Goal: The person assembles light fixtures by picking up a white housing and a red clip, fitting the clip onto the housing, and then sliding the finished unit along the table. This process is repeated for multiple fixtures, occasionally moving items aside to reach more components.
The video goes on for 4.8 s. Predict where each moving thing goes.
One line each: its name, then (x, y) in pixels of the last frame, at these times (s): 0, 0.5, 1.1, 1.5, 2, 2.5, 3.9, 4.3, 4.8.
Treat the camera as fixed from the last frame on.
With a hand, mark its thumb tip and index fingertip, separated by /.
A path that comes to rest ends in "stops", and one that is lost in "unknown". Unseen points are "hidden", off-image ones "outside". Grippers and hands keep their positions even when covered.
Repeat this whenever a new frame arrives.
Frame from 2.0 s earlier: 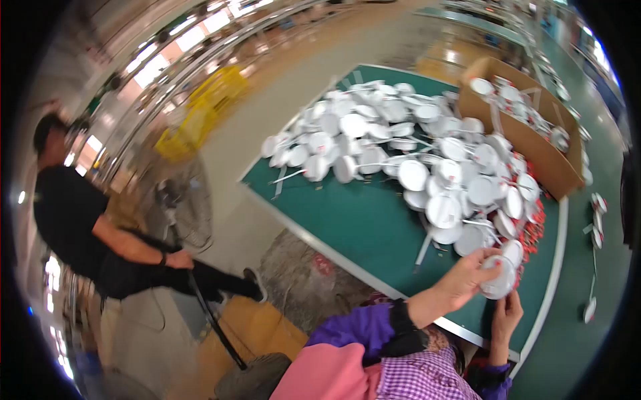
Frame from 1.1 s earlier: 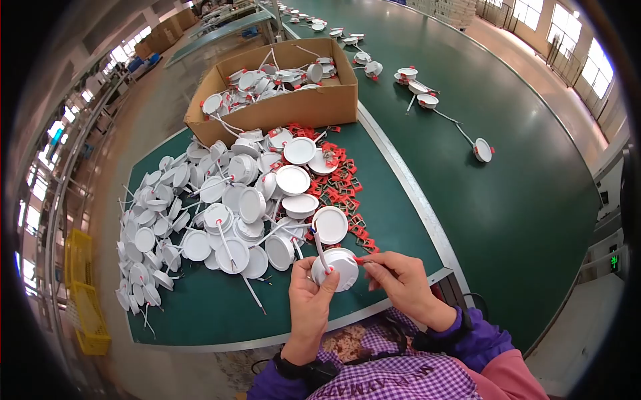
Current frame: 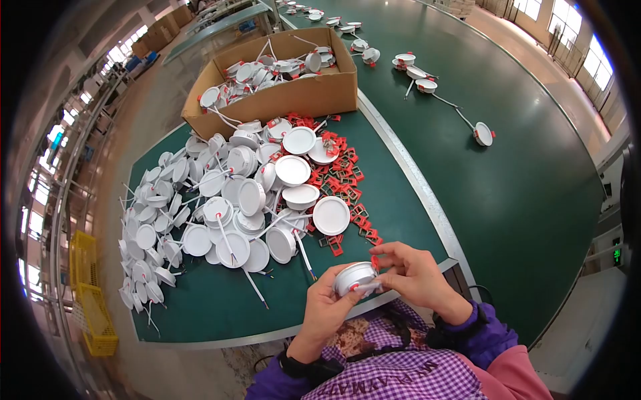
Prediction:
white round light housing with wire: (356, 280) (343, 290) (350, 295) (358, 284) (347, 277) (352, 280) (463, 162) stops
white round light housing with wire: (280, 244) (280, 244) (280, 244) (280, 244) (280, 244) (280, 244) (278, 247) (252, 282) (330, 273)
red spring clip: (375, 263) (365, 277) hidden hidden hidden hidden hidden hidden hidden
red spring clip: hidden (373, 240) (378, 239) (399, 226) (366, 263) (371, 260) hidden hidden hidden
left hand: (366, 289)/(356, 265) (355, 297)/(345, 276) (354, 301)/(350, 284) (355, 286)/(350, 273) (354, 281)/(345, 267) (362, 288)/(354, 269) (286, 253)/(272, 232) (238, 280)/(228, 262) (310, 269)/(312, 252)
right hand: (374, 277)/(372, 252) (384, 243)/(386, 238) (379, 244)/(376, 228) (396, 228)/(402, 221) (374, 277)/(374, 268) (378, 274)/(381, 252) (382, 255)/(382, 242) (383, 254)/(383, 244) (386, 243)/(392, 240)

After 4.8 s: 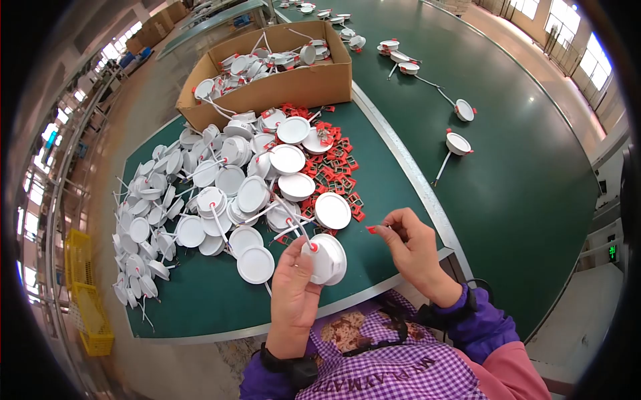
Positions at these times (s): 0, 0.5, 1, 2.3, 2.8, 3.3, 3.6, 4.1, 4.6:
white round light housing with wire: (324, 259) (332, 251) (344, 250) (329, 279) (352, 274) (356, 272) (355, 272) (359, 277) (363, 281)
red spring clip: (375, 229) (358, 244) (363, 238) (353, 268) hidden hidden hidden hidden hidden
red spring clip: hidden hidden hidden (355, 205) (375, 214) (368, 254) (369, 255) (372, 258) (377, 261)
left hand: (303, 254)/(306, 238) (341, 254)/(323, 239) (355, 257)/(341, 241) (340, 288)/(327, 266) (354, 284)/(346, 266) (367, 276)/(359, 260) (370, 276)/(362, 259) (368, 284)/(362, 267) (374, 289)/(371, 269)
right hand: (380, 228)/(386, 226) (368, 258)/(371, 245) (365, 257)/(374, 248) (359, 214)/(359, 204) (380, 221)/(383, 216) (386, 270)/(379, 261) (390, 273)/(378, 265) (383, 274)/(379, 248) (383, 277)/(379, 252)

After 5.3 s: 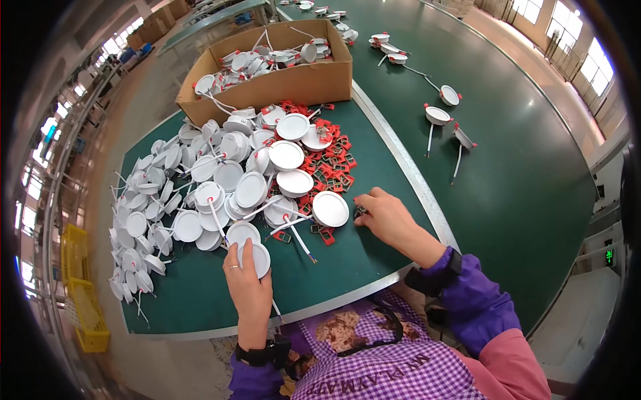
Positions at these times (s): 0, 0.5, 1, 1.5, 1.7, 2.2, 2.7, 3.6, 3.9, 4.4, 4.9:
white round light housing with wire: (254, 260) (263, 269) (335, 273) (334, 285) (335, 286) (341, 284) (348, 303) (348, 313) (341, 297) (334, 296) (352, 274)
red spring clip: (359, 211) (367, 219) (341, 245) (337, 268) (339, 270) (345, 269) (357, 288) (353, 300) (334, 283) (312, 287) (324, 276)
red spring clip: hidden hidden (369, 218) (369, 218) (369, 218) (369, 218) (369, 218) (369, 218) (369, 218) (376, 237) (384, 225)
left hand: (267, 272)/(247, 241) (259, 273)/(265, 249) (343, 278)/(346, 264) (349, 286)/(353, 278) (354, 286)/(354, 283) (357, 284)/(351, 282) (361, 309)/(356, 298) (369, 314)/(362, 304) (353, 301)/(346, 281) (326, 288)/(322, 273) (344, 280)/(338, 265)
right hand: (360, 219)/(361, 206) (368, 223)/(369, 216) (359, 246)/(361, 237) (364, 284)/(348, 269) (365, 286)/(352, 274) (368, 289)/(360, 279) (365, 306)/(360, 279) (364, 307)/(358, 286) (364, 258)/(364, 242) (381, 243)/(383, 238) (389, 235)/(388, 225)

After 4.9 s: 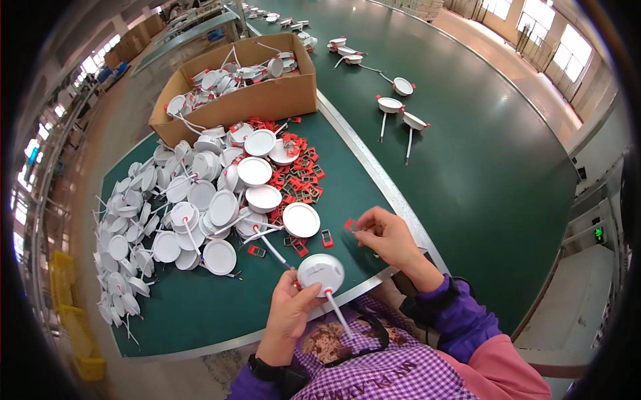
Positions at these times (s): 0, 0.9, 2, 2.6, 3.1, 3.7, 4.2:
white round light housing with wire: (320, 275) (319, 250) (321, 251) (403, 163) (415, 134) stops
white round light housing with wire: (301, 220) (301, 220) (301, 220) (301, 221) (307, 211) (286, 255) (296, 257)
red spring clip: (352, 226) (339, 247) (342, 246) hidden hidden hidden hidden
red spring clip: (327, 239) (327, 239) (327, 239) (327, 239) (325, 240) (318, 241) (314, 246)
left hand: (317, 284)/(310, 270) (325, 270)/(312, 253) (331, 275)/(321, 259) (300, 245)/(304, 212) (296, 233)/(299, 208) (292, 263)/(284, 247) (306, 264)/(294, 251)
right hand: (358, 235)/(357, 226) (344, 265)/(344, 256) (348, 261)/(346, 242) (423, 179)/(422, 171) (325, 249)/(328, 234) (325, 237)/(327, 232) (322, 256)/(321, 248)

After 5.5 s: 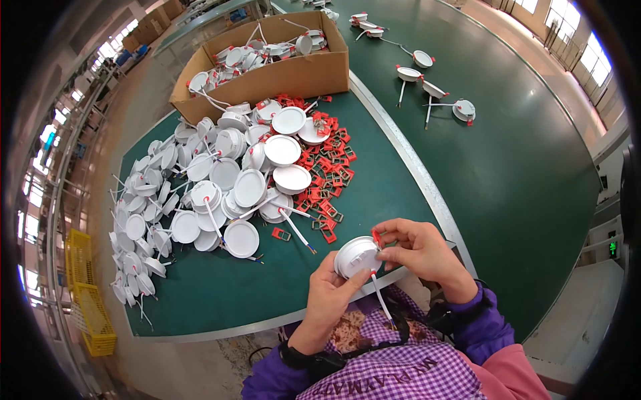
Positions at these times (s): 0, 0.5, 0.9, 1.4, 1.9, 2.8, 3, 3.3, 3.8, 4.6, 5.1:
white round light housing with wire: (358, 258) (341, 279) (355, 289) (353, 284) (337, 279) (348, 280) (348, 280) (342, 256) (345, 242) (339, 266) (427, 156)
red spring clip: (378, 239) (352, 263) (364, 281) (360, 274) (334, 258) hidden hidden hidden hidden hidden hidden
red spring clip: hidden hidden hidden hidden hidden (332, 205) (347, 204) (367, 214) (363, 236) (374, 250) hidden
left hand: (368, 270)/(360, 251) (367, 285)/(355, 262) (368, 297)/(363, 275) (366, 288)/(360, 274) (342, 269)/(341, 254) (339, 270)/(336, 259) (348, 276)/(348, 261) (344, 261)/(337, 252) (345, 256)/(335, 240) (356, 281)/(347, 258) (293, 273)/(284, 263)
right hand: (380, 252)/(375, 232) (365, 274)/(357, 252) (359, 266)/(362, 260) (355, 266)/(367, 268) (332, 222)/(338, 219) (340, 223)/(335, 215) (350, 210)/(352, 203) (373, 221)/(374, 220) (368, 251)/(368, 241) (378, 266)/(376, 235) (449, 171)/(454, 157)

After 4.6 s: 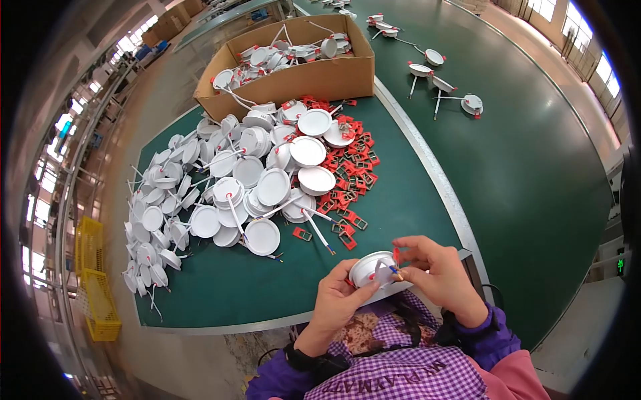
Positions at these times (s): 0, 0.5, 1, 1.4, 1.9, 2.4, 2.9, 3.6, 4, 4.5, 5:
white round light housing with wire: (373, 271) (451, 169) (459, 106) stops
white round light housing with wire: (261, 236) (261, 236) (269, 239) (280, 261) (269, 267) (334, 263) (344, 260) (352, 261) (360, 275) (351, 285) (329, 288)
red spring clip: hidden hidden (344, 246) (353, 236) (384, 233) (356, 246) (366, 246) (370, 243) (376, 257) (359, 270) (313, 271)
red spring clip: hidden hidden hidden hidden hidden (358, 223) (358, 223) (358, 223) (358, 223) (358, 223) (368, 237)
left hand: (376, 285)/(368, 263) (315, 274)/(306, 265) (286, 246)/(253, 223) (297, 268)/(262, 243) (237, 275)/(263, 241) (343, 267)/(336, 248) (358, 266)/(347, 248) (367, 268)/(358, 251) (373, 281)/(364, 264) (364, 287)/(356, 269) (324, 281)/(313, 258)
right hand: (398, 272)/(398, 241) (468, 183)/(473, 170) (347, 251)/(346, 236) (365, 256)/(360, 248) (386, 238)/(380, 222) (367, 253)/(367, 242) (372, 268)/(370, 258) (381, 264)/(378, 253) (382, 275)/(377, 250) (369, 278)/(364, 259) (379, 239)/(378, 235)

